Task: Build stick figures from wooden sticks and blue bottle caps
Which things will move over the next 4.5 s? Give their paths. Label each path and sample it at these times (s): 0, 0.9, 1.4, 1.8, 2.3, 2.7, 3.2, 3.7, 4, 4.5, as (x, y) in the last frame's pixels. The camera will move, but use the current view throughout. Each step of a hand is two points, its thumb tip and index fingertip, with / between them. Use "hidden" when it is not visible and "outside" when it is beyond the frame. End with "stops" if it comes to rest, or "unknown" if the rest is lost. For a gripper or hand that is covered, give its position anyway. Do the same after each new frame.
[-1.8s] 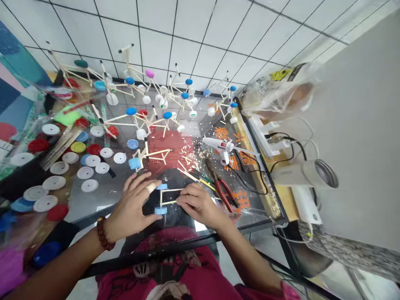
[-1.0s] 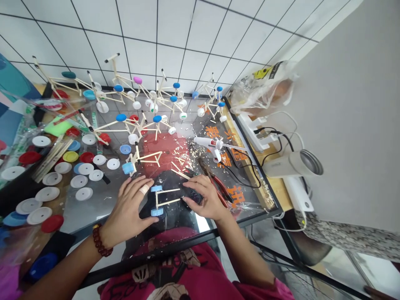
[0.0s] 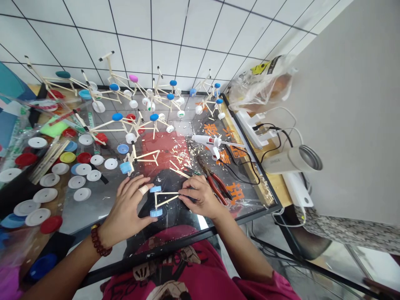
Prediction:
left hand: (155, 211)/(155, 186) (156, 217)/(152, 180) (156, 217)/(154, 180) (155, 216)/(154, 182) (157, 217)/(154, 182) (158, 216)/(157, 182) (157, 216)/(155, 180) (162, 221)/(162, 181) (161, 219)/(166, 185) (161, 219)/(165, 184)
right hand: (181, 196)/(178, 196) (187, 187)/(183, 187) (186, 187)/(178, 182) (172, 184)/(159, 180) (169, 191)/(165, 191) (171, 189)/(166, 186) (176, 186)/(172, 188) (177, 187)/(166, 190) (177, 185)/(170, 188) (202, 167)/(195, 167)

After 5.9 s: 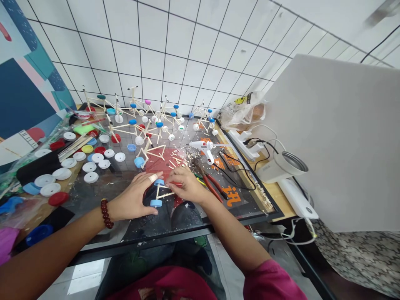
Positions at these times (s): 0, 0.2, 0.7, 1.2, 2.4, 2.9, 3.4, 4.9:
left hand: (156, 210)/(164, 174) (157, 209)/(164, 175) (156, 208)/(163, 174) (157, 209)/(162, 174) (157, 208)/(163, 174) (157, 207)/(163, 174) (157, 209)/(162, 172) (137, 171)/(134, 149)
right hand: (167, 184)/(166, 187) (171, 183)/(171, 185) (175, 174)/(174, 176) (164, 182)/(164, 184) (178, 170)/(179, 162) (168, 180)/(166, 179) (172, 192)/(173, 186) (184, 168)/(186, 170)

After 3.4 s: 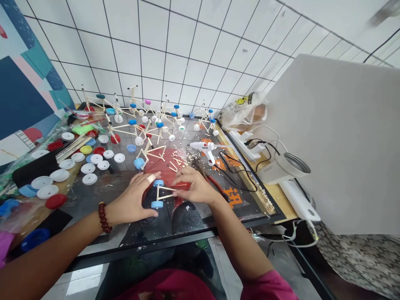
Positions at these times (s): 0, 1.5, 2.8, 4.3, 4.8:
left hand: (157, 212)/(162, 174) (137, 173)/(134, 150) (142, 154)/(140, 143) (143, 165)/(140, 142) (145, 162)/(139, 146)
right hand: (172, 195)/(173, 188) (185, 169)/(187, 172) (171, 154)/(170, 155) (166, 154)/(167, 161) (166, 154)/(166, 147)

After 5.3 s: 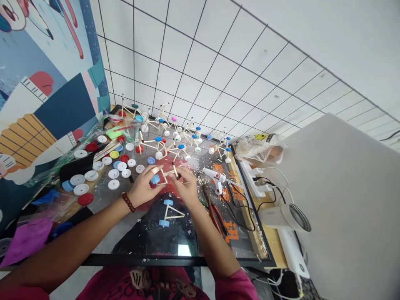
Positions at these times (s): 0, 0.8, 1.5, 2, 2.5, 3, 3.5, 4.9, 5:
stick tricycle frame with blue cap wheels and upright post: (165, 174) (167, 168) (165, 164) (169, 171) (153, 158) (165, 166) (158, 161) (164, 164) (167, 168)
left hand: (164, 181)/(164, 167) (163, 181)/(161, 162) (163, 179)/(158, 161) (165, 184)/(162, 165) (153, 167)/(154, 163) (155, 173)/(160, 171) (149, 167)/(156, 164) (162, 178)/(156, 163) (164, 182)/(159, 165)
right hand: (170, 175)/(168, 172) (161, 172)/(159, 175) (183, 176)/(184, 177) (170, 175)/(171, 178) (218, 176)/(221, 182) (178, 169)/(176, 172) (216, 172)/(218, 174) (225, 183)/(227, 184) (210, 182)/(212, 180)

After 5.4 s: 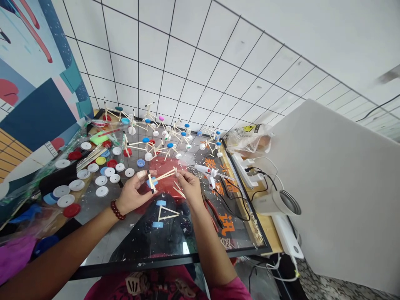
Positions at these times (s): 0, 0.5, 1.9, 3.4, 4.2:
stick tricycle frame with blue cap wheels and upright post: (160, 178) (142, 163) (160, 173) stops
left hand: (157, 192)/(153, 175) (144, 176)/(145, 167) (154, 186)/(153, 168) (155, 184)/(149, 165) (142, 195)/(148, 182)
right hand: (176, 173)/(173, 174) (172, 174)/(169, 171) (172, 219)/(171, 209) (177, 218)/(178, 206) (187, 209)/(185, 209)

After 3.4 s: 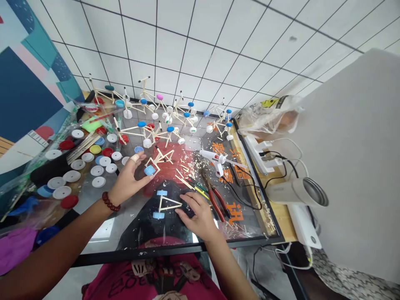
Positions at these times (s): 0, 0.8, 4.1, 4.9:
left hand: (152, 174)/(146, 153) (138, 186)/(143, 173) (143, 185)/(150, 172) (145, 188)/(152, 174)
right hand: (178, 209)/(180, 197) (189, 200)/(187, 200) unknown

